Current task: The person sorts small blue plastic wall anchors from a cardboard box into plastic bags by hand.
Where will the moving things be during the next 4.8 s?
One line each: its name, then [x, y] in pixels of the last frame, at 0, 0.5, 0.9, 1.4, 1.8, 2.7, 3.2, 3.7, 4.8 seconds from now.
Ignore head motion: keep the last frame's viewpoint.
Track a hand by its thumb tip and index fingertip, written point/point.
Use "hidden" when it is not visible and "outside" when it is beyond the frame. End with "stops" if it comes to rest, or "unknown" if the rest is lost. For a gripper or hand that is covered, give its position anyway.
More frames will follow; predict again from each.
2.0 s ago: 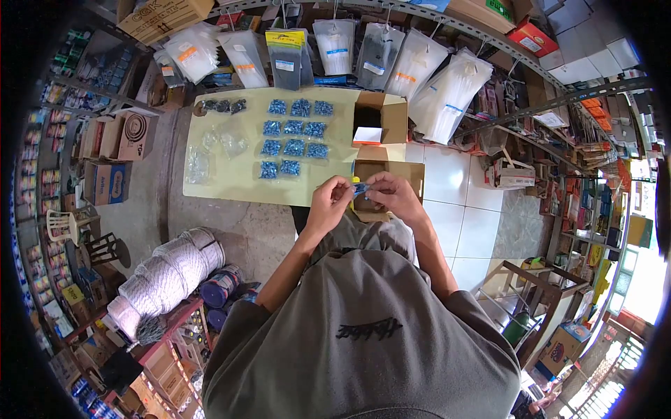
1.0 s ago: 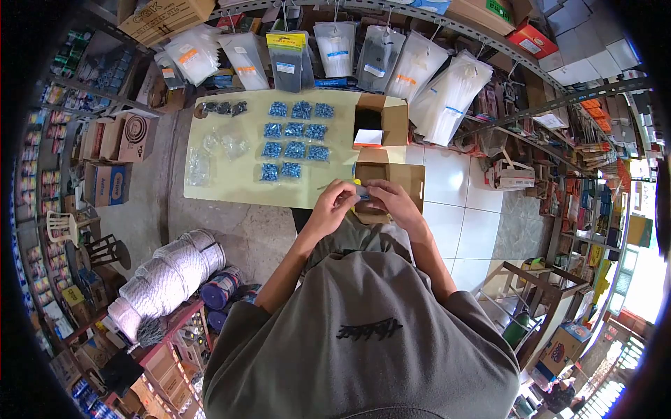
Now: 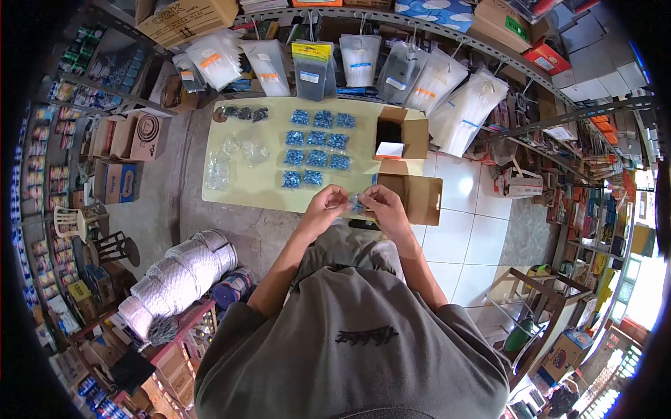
small clear bag of blue wall anchors: [355, 203] [310, 198] [293, 192] [306, 202] [310, 199] [310, 196] [310, 197] [307, 193] [301, 190]
left hand: [348, 204]/[345, 195] [302, 197]/[298, 188] [285, 187]/[280, 179] [297, 201]/[291, 192] [302, 198]/[301, 196] [307, 199]/[306, 193] [305, 202]/[306, 191] [302, 200]/[301, 189] [295, 190]/[299, 180]
right hand: [362, 196]/[363, 198] [320, 201]/[324, 199] [305, 194]/[309, 192] [313, 205]/[322, 198] [313, 204]/[318, 197] [313, 198]/[317, 193] [312, 204]/[315, 197] [312, 196]/[317, 193] [307, 189]/[307, 180]

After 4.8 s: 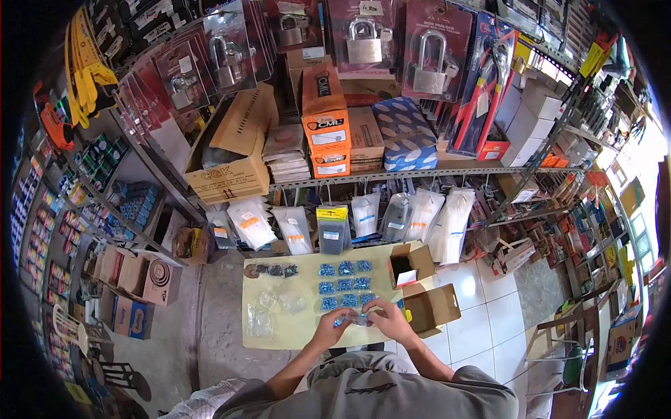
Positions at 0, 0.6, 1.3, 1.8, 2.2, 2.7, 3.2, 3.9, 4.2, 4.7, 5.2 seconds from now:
small clear bag of blue wall anchors: [360, 318] [360, 303] [364, 316] [364, 305] [364, 311] [369, 322] [369, 330] [368, 316] stops
left hand: [353, 321]/[354, 313] [357, 310]/[358, 299] [350, 308]/[353, 303] [362, 318]/[354, 304] [363, 320]/[359, 304] [361, 322]/[365, 321] [373, 335]/[364, 329] [339, 356]/[336, 355] [354, 349]/[351, 347] [351, 333]/[346, 327] [312, 319]/[308, 310]
right hand: [367, 315]/[364, 310] [368, 304]/[367, 299] [378, 309]/[371, 309] [376, 313]/[373, 303] [373, 316]/[373, 301] [372, 318]/[370, 315] [366, 324]/[370, 315] [371, 320]/[368, 311] [390, 320]/[387, 312] [386, 330]/[384, 322] [344, 311]/[342, 302]

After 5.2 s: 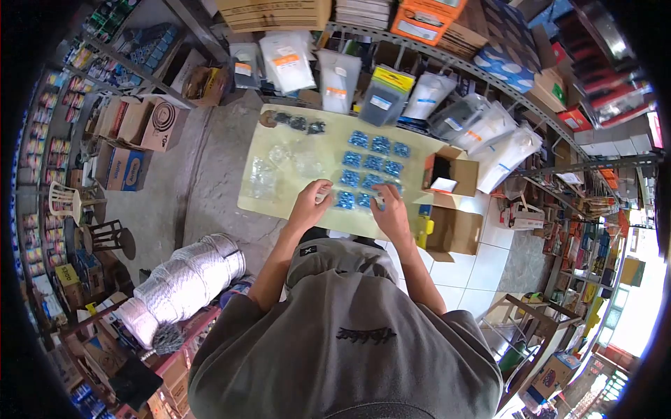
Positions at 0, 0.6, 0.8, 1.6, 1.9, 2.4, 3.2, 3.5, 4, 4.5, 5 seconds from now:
bundle of clear plastic bags: [309, 164] [309, 164] [307, 158] [313, 155] [345, 166] [450, 219] [427, 226] [428, 221] hidden hidden hidden
pack of clear plastic bags: [263, 179] [263, 179] [262, 179] [260, 172] [291, 171] [411, 201] [422, 214] [429, 216] [459, 230] [444, 222] [440, 223]
left hand: [332, 196]/[330, 184] [264, 185]/[250, 169] [263, 185]/[248, 170] [261, 180]/[262, 173] [293, 178]/[293, 170] [403, 204]/[401, 192] [411, 218]/[407, 202] [418, 219]/[414, 205] [443, 228]/[439, 218] [429, 239]/[433, 223] [429, 236]/[433, 221]
right hand: [373, 200]/[375, 188] [296, 170]/[308, 146] [296, 172]/[311, 143] [300, 171]/[322, 141] [334, 184]/[361, 151] [456, 228]/[466, 213] [428, 233]/[429, 220] [428, 231]/[428, 225] [454, 231]/[459, 213] [435, 224]/[438, 219] [426, 235]/[429, 227]

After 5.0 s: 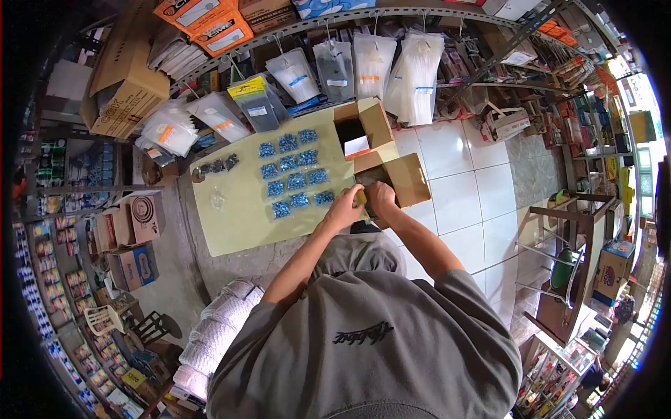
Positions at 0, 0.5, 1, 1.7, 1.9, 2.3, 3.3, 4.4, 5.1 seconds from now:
small clear plastic bag: [218, 201] [218, 201] [218, 201] [227, 194] [218, 194] [210, 200] [266, 194] [260, 182] [268, 188]
left hand: [364, 205]/[361, 188] [360, 200]/[355, 194] [321, 200]/[318, 192] [223, 198]/[216, 196] [216, 197]/[217, 197] [204, 209]/[207, 208] [247, 203]/[244, 181] [263, 192]/[252, 169] [259, 198]/[251, 185]
right hand: [374, 202]/[375, 193] [373, 198]/[371, 186] [365, 184]/[366, 180] [249, 211]/[252, 203] [239, 209]/[242, 196] [208, 203]/[207, 184] [273, 176]/[276, 170] [268, 188]/[261, 178] [277, 191]/[269, 173]

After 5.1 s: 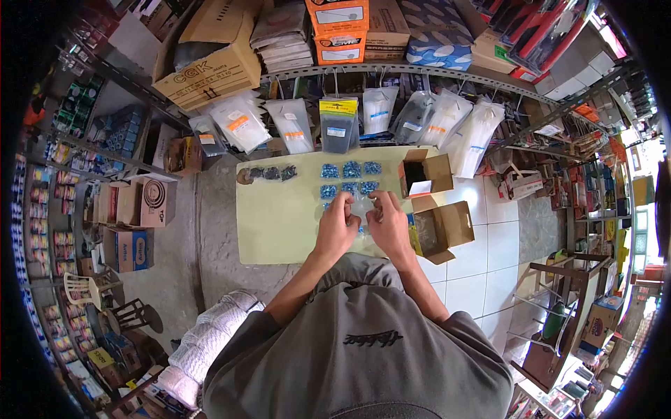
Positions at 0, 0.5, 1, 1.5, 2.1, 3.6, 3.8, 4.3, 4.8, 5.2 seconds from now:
small clear plastic bag: [362, 209] [361, 214] [375, 211] [396, 214] [388, 171] [337, 164] [288, 184] [242, 218] [274, 222] [283, 226]
orange cardboard box of black parts: [421, 174] [421, 174] [421, 174] [421, 174] [421, 174] [370, 169] [323, 184] [266, 223] [293, 230] [305, 234]
left hand: [352, 217]/[350, 203] [351, 219]/[350, 207] [383, 232]/[381, 194] [386, 224]/[403, 193] [403, 180]/[390, 166] [348, 174]/[339, 159] [300, 193]/[292, 178] [248, 226]/[244, 213] [276, 234]/[273, 214] [288, 236]/[284, 221]
right hand: [373, 214]/[372, 196] [372, 215]/[374, 206] [381, 218]/[385, 209] [402, 212]/[409, 207] [444, 173]/[453, 166] [396, 164]/[396, 156] [342, 179]/[344, 170] [277, 225]/[282, 216] [302, 235]/[306, 226] [320, 238]/[321, 230]

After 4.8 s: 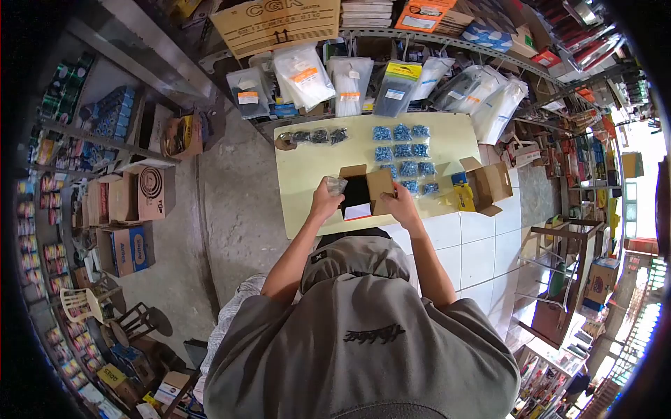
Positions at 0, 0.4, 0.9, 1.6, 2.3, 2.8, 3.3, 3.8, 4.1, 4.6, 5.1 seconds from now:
small clear plastic bag: [335, 185] [349, 188] [346, 192] [326, 190] [325, 199] [329, 203] [335, 200] [348, 200] [339, 202] [332, 205] [337, 204]
orange cardboard box of black parts: [362, 192] [376, 194] stops
left hand: [341, 197]/[331, 178] [356, 198]/[349, 184] [357, 198]/[348, 187] [340, 192]/[328, 177] [340, 202]/[328, 188] [349, 210]/[331, 188] [351, 206]/[338, 189] [362, 207]/[349, 185] [355, 209]/[343, 188] [348, 209]/[335, 192] [352, 210]/[341, 191]
right hand: [382, 194]/[381, 185] [395, 197]/[393, 189] [396, 192]/[395, 180] [375, 212]/[371, 206] [371, 216]/[371, 207] [367, 195]/[366, 190] [370, 193]/[371, 186] [363, 190]/[362, 183] [368, 195]/[369, 185] [367, 202]/[365, 195] [370, 193]/[369, 186]

